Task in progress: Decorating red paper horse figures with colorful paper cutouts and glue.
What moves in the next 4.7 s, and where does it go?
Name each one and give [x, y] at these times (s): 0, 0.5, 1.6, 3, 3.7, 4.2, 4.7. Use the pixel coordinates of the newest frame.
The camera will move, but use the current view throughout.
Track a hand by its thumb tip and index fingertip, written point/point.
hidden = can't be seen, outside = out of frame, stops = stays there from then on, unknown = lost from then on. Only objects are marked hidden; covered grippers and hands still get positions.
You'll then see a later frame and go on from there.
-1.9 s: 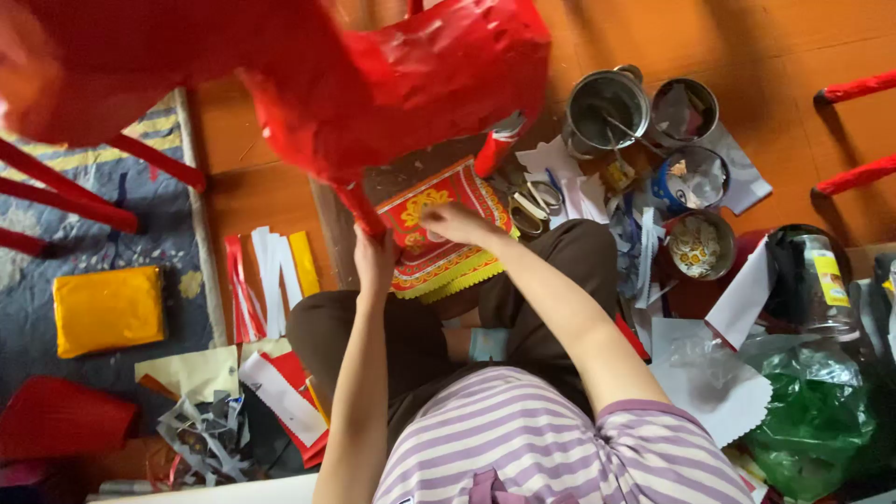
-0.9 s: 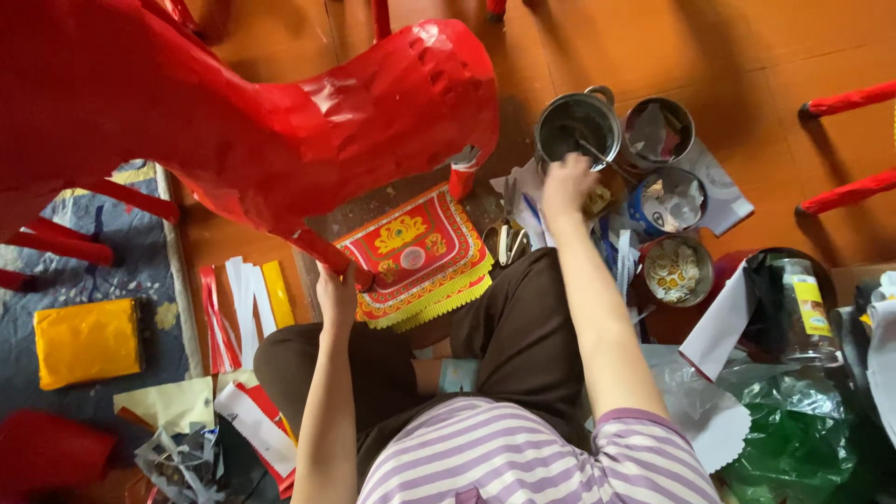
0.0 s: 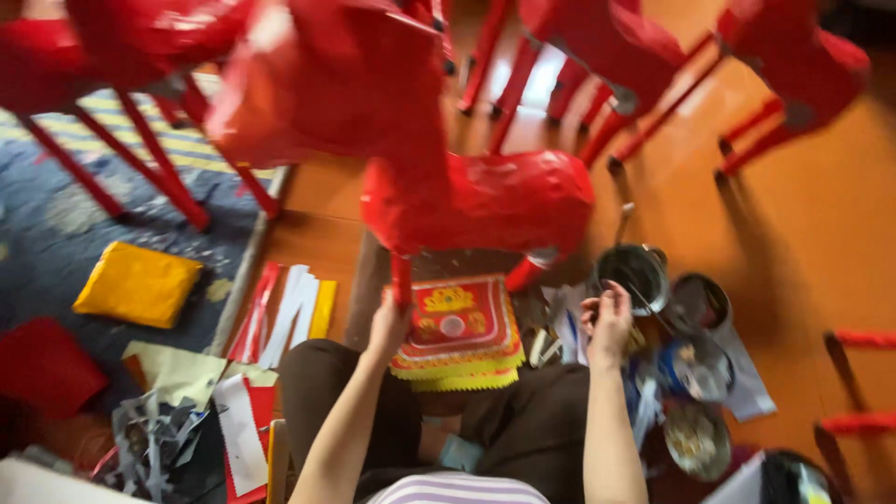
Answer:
red paper horse figure: [427, 175] [437, 180] [425, 184] [423, 181] [416, 181] [413, 189] [440, 202]
thin glue brush: [620, 241] [383, 189] [524, 267] [519, 269] [584, 244] [637, 299] [575, 340]
left hand: [415, 306]/[397, 293] [415, 308]/[397, 294] [414, 309]/[393, 293] [412, 309]/[390, 291] [411, 308]/[394, 302] [411, 308]/[396, 303] [424, 381]/[427, 360]
right hand: [609, 293]/[606, 283] [417, 257]/[410, 233] [525, 307]/[522, 300] [519, 306]/[513, 303] [576, 281]/[578, 274] [639, 316]/[638, 315] [584, 354]/[579, 348]

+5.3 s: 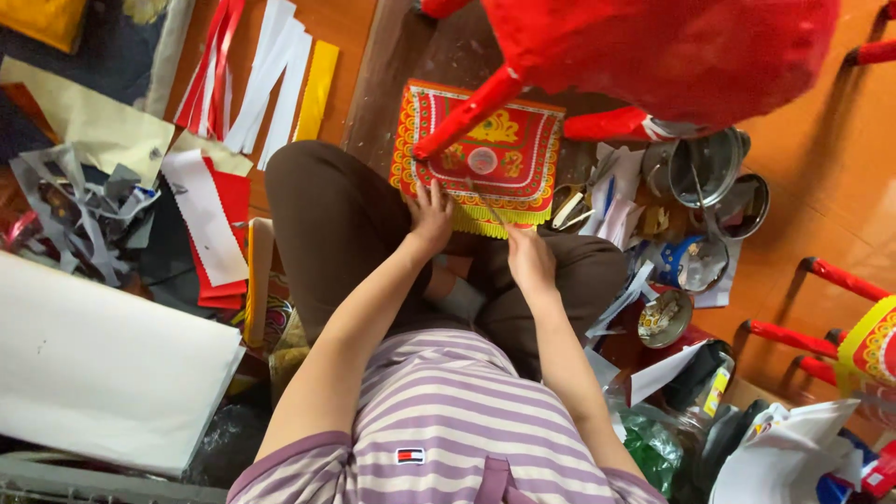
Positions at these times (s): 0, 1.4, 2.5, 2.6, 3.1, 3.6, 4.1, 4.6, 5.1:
thin glue brush: [491, 209] [536, 206] [698, 192] stops
gray scalloped paper cutout: hidden hidden hidden hidden hidden hidden hidden [642, 295] [665, 311]
left hand: [448, 212]/[453, 197] [443, 212]/[454, 192] [448, 221]/[450, 213] [445, 210]/[447, 203] [434, 211]/[434, 204] [434, 218]/[432, 208] stops
right hand: [509, 236]/[505, 226] [563, 230]/[553, 224] [607, 200]/[609, 198] [604, 195]/[605, 198] [625, 219]/[626, 217] [625, 317]/[635, 316] [621, 299]/[627, 303] [620, 319]/[631, 309] [661, 338]/[659, 337]

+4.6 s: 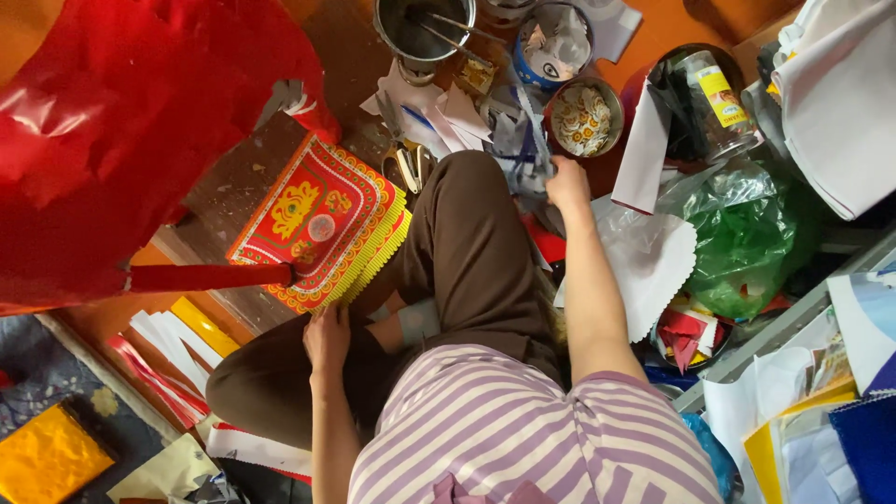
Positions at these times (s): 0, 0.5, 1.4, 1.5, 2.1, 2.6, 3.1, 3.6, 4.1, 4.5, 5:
red and gold paper saddle panel with yellow fringe: [315, 224] [315, 224] [315, 224] [315, 224] [315, 224] [315, 224] [315, 224] [315, 224] [324, 251] [312, 319] [328, 345]
gray scalloped paper cutout: [535, 147] [544, 149] [321, 264] [316, 270] [325, 235] [328, 239] [330, 245] [319, 241] [325, 250] [325, 327] [354, 344]
left hand: [345, 306]/[340, 302] [346, 306]/[341, 302] [337, 268]/[345, 265] [338, 268]/[346, 265] [298, 234]/[301, 239] [311, 229]/[298, 212] [317, 230]/[296, 215] [367, 282]/[353, 267] [328, 325]/[324, 318] [307, 311]/[238, 289] [311, 317]/[296, 286]
right hand: [547, 182]/[548, 162] [572, 167]/[571, 169] [382, 304]/[345, 283] [346, 298]/[334, 279] [340, 246]/[349, 237] [333, 244]/[336, 231] [376, 292]/[343, 270] [367, 229]/[367, 225] [375, 200]/[386, 197] [351, 298]/[337, 301] [402, 275]/[394, 274]

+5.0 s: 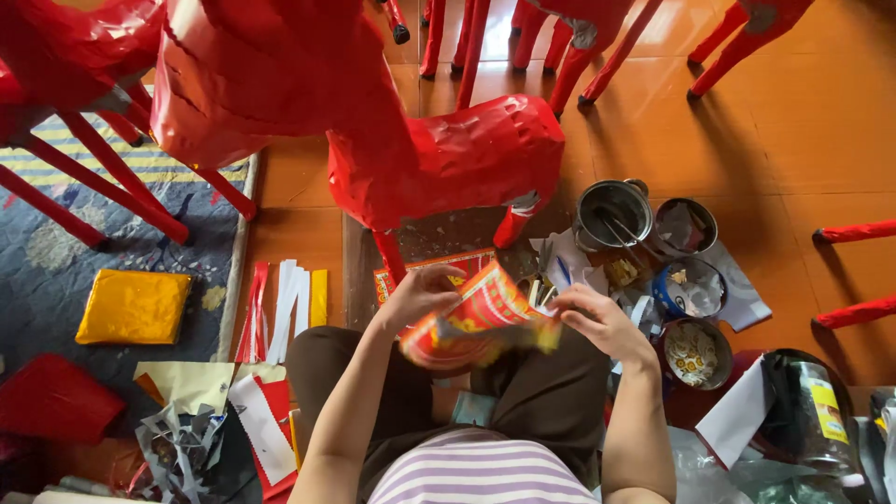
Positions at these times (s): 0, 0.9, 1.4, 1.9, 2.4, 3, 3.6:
red and gold paper saddle panel with yellow fringe: [476, 322] [479, 237] [489, 211] [488, 211] [484, 209] [479, 215] [479, 221]
gray scalloped paper cutout: [490, 336] [477, 240] [484, 217] [482, 216] [485, 219] stops
left hand: [460, 307]/[466, 282] [398, 226]/[393, 236] [404, 215]/[393, 222] [437, 201]/[443, 187] [515, 146]/[489, 117] [517, 147]/[492, 117] [395, 174]/[378, 153]
right hand: [558, 311]/[547, 311] [568, 176]/[567, 178] [563, 153]/[566, 159] [564, 149]/[565, 158] [564, 150]/[564, 159] [555, 177]/[556, 171] [567, 310]/[564, 304]

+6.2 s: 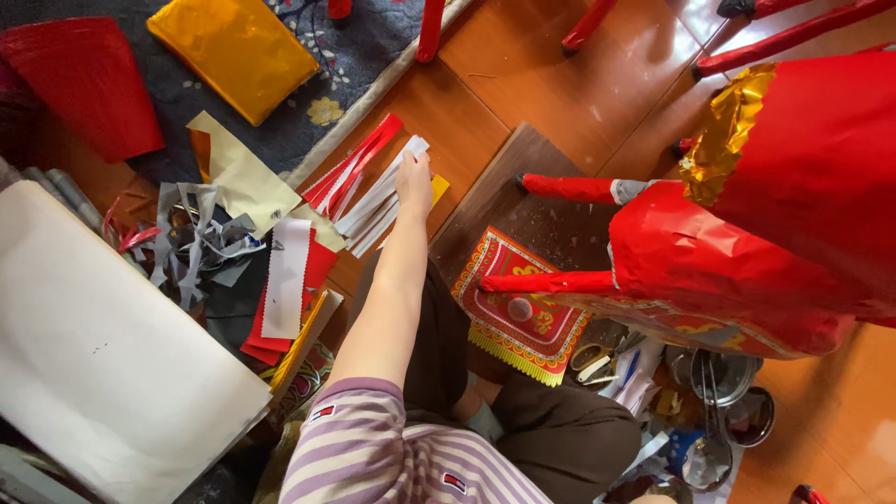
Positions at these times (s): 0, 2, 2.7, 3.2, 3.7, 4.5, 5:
red paper horse figure: [742, 238] [742, 238] [742, 238] [742, 238] [742, 238] [703, 197] [697, 173]
long white paper strip: [385, 193] [385, 165] [396, 170] [567, 308] [641, 267] [702, 175] [708, 160]
left hand: [429, 174]/[424, 172] [399, 137]/[408, 137] [432, 121]/[443, 108] [628, 354]/[651, 346] [771, 350]/[869, 323] outside outside

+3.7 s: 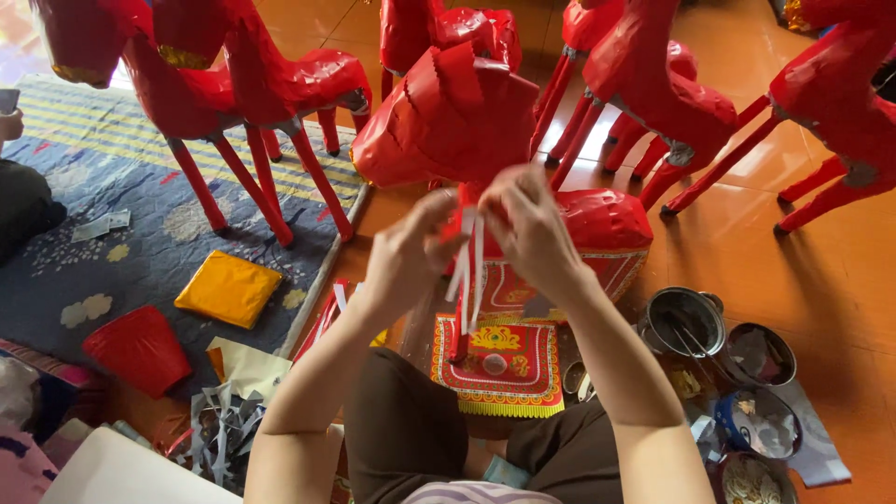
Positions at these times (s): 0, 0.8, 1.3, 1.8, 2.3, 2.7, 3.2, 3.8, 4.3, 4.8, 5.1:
red paper horse figure: [504, 182] [497, 213] [496, 205] [463, 213] stops
long white paper strip: [469, 263] [458, 200] [454, 192] [423, 214] [423, 214] [423, 214] hidden hidden hidden hidden hidden
small white scalloped paper cutout: hidden hidden hidden hidden hidden hidden hidden hidden [763, 413] [791, 386] [674, 312]
left hand: [466, 239]/[455, 198] [451, 140]/[411, 75] [450, 133]/[408, 79] [440, 243]/[426, 227] [574, 459]/[581, 446] outside/[652, 490] [650, 495]/[662, 484] stops
right hand: [483, 206]/[485, 214] [465, 135]/[484, 125] [469, 124]/[511, 59] [577, 313]/[577, 313] outside [757, 446]/[756, 448] [735, 429]/[734, 430] [749, 419]/[756, 421] [739, 421]/[749, 418] [802, 394]/[806, 387] [683, 313]/[688, 306]

